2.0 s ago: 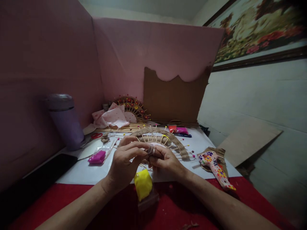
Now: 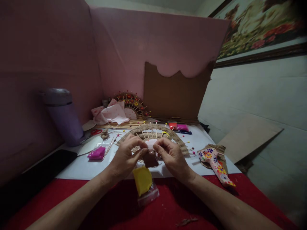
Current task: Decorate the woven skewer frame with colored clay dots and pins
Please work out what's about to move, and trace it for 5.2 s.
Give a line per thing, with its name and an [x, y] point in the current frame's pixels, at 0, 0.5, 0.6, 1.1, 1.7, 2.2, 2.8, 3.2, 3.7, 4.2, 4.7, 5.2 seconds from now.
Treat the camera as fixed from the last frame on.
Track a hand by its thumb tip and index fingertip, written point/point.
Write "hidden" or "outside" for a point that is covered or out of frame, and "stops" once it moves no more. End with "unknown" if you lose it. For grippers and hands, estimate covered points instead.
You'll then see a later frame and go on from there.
small bag of brown clay: [150, 157] [148, 161] [147, 161] [148, 156] [118, 145] [93, 167] [96, 163] stops
small bag of yellow clay: [144, 183] [144, 183] [144, 183] [144, 183] [144, 183] [144, 183] [151, 183] [149, 140] [148, 146] [147, 147] [146, 144] [146, 150]
left hand: [147, 147]/[147, 151] [146, 149]/[147, 152] [146, 149]/[147, 152] [147, 147]/[145, 151] [120, 130]/[119, 133] [106, 152]/[106, 151] [144, 181]/[155, 182] [154, 143]/[158, 138] [144, 145]/[155, 132] [143, 147]/[155, 131] [147, 148]/[153, 136] [152, 148]/[152, 148]
right hand: [154, 145]/[156, 151] [152, 149]/[154, 155] [153, 149]/[154, 155] [155, 146]/[157, 151] [152, 149]/[150, 149] [144, 177]/[145, 181] [158, 142]/[158, 152] [165, 139]/[162, 152] [158, 144]/[157, 154] [155, 147]/[157, 154] [156, 142]/[160, 145] [158, 145]/[154, 143]

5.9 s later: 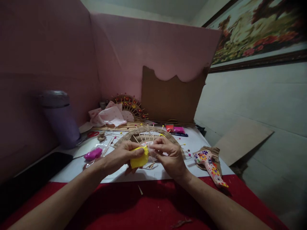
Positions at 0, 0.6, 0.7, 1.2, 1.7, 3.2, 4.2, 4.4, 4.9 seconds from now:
left hand: [145, 150]/[146, 160] [145, 149]/[145, 160] [146, 150]/[146, 161] [145, 148]/[144, 159] [146, 148]/[144, 160] [144, 144]/[140, 154] [145, 145]/[144, 151] [145, 146]/[144, 150] [143, 143]/[143, 145]
right hand: [150, 151]/[147, 148] [148, 154]/[148, 151] [148, 154]/[148, 153] [151, 149]/[150, 151] [152, 147]/[151, 150] [156, 140]/[156, 144] [148, 155]/[139, 146] [148, 155]/[141, 147] [150, 145]/[151, 149]

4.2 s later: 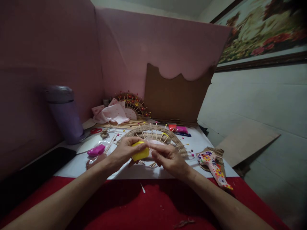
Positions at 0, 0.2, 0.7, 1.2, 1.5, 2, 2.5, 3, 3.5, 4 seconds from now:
small bag of yellow clay: [141, 151] [141, 151] [143, 150] [146, 155] [146, 156] [147, 158] [148, 159] [146, 160] [147, 158] [149, 158]
left hand: [149, 144]/[147, 149] [148, 144]/[147, 148] [147, 141]/[146, 143] [149, 144]/[147, 146] [149, 145]/[148, 146] [151, 147]/[148, 148] stops
right hand: [151, 153]/[143, 144] [151, 153]/[144, 145] [154, 143]/[155, 147] [153, 145]/[156, 150] [153, 146]/[156, 151] [153, 148]/[156, 151] [152, 148]/[155, 151] [152, 148]/[153, 151] [153, 148]/[155, 151] [153, 147]/[156, 152]

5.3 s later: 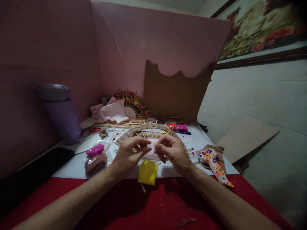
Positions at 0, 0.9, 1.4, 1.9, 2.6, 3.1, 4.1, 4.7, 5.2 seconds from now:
tiny piece of yellow clay: hidden [151, 146] [151, 148] [150, 149] [149, 145] hidden hidden hidden [111, 140]
left hand: [152, 148]/[152, 146] [151, 145]/[150, 148] [154, 148]/[152, 153] [153, 148]/[150, 153] [148, 146]/[150, 149] [149, 144]/[148, 148] [118, 123]/[112, 129] [114, 135]/[111, 136] [113, 140]/[110, 139]
right hand: [155, 145]/[159, 147] [151, 149]/[153, 147] [154, 150]/[152, 151] [153, 152]/[150, 152] [161, 142]/[159, 140] [155, 144]/[155, 148] [154, 144]/[157, 149] [153, 146]/[156, 151] [152, 147]/[156, 151]

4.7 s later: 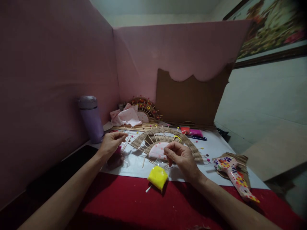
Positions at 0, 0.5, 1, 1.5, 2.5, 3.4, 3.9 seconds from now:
left hand: [130, 136]/[128, 137] [129, 141]/[127, 140] [128, 144]/[127, 141] [129, 144]/[127, 142] [127, 143]/[126, 142] [129, 142]/[127, 144] [129, 143]/[128, 144]

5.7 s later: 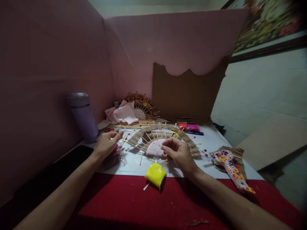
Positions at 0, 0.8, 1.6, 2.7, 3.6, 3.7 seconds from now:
small bag of yellow clay: [156, 173] [156, 173] [163, 175] [152, 146] stops
left hand: [124, 133]/[122, 138] [120, 129]/[119, 133] [166, 183]/[166, 162] [153, 154]/[156, 131] [152, 153]/[161, 135] [151, 153]/[161, 135]

